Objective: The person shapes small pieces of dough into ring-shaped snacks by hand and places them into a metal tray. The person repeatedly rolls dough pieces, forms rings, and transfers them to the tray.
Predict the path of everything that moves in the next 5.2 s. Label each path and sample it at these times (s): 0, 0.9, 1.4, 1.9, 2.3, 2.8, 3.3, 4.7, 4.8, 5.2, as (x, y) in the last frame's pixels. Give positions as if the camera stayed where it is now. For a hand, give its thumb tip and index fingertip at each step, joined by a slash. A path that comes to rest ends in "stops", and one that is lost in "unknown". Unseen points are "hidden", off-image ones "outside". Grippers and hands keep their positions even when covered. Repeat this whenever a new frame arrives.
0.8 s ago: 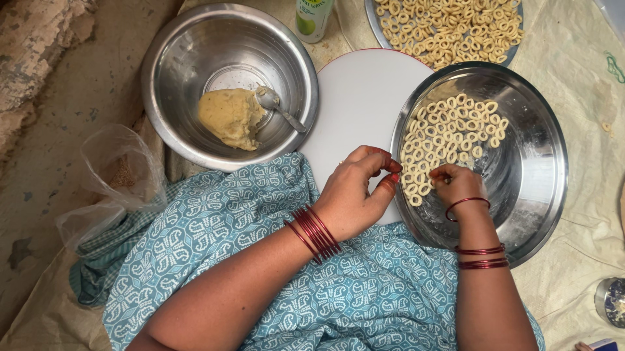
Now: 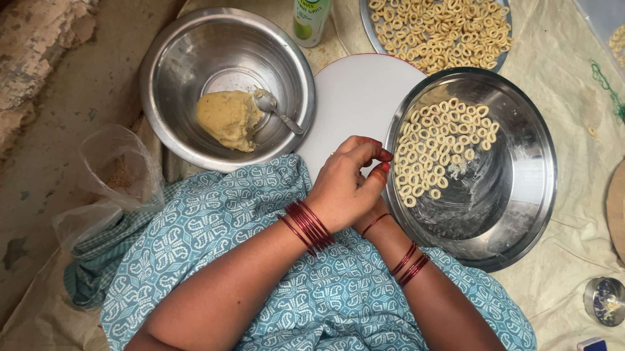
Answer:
right hand: (335, 194)/(335, 176) (430, 201)/(428, 195) (431, 199)/(429, 193) (435, 195)/(435, 199) (447, 193)/(452, 190) (439, 191)/(440, 188) (454, 186)/(453, 179) (455, 173)/(451, 167) (457, 173)/(454, 166) (460, 167)/(465, 153)

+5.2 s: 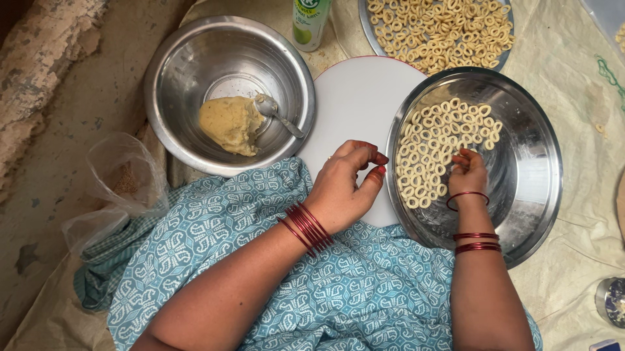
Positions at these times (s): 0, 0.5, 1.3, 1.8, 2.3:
right hand: (462, 167)/(465, 153) (469, 168)/(481, 149) (473, 171)/(494, 152) stops

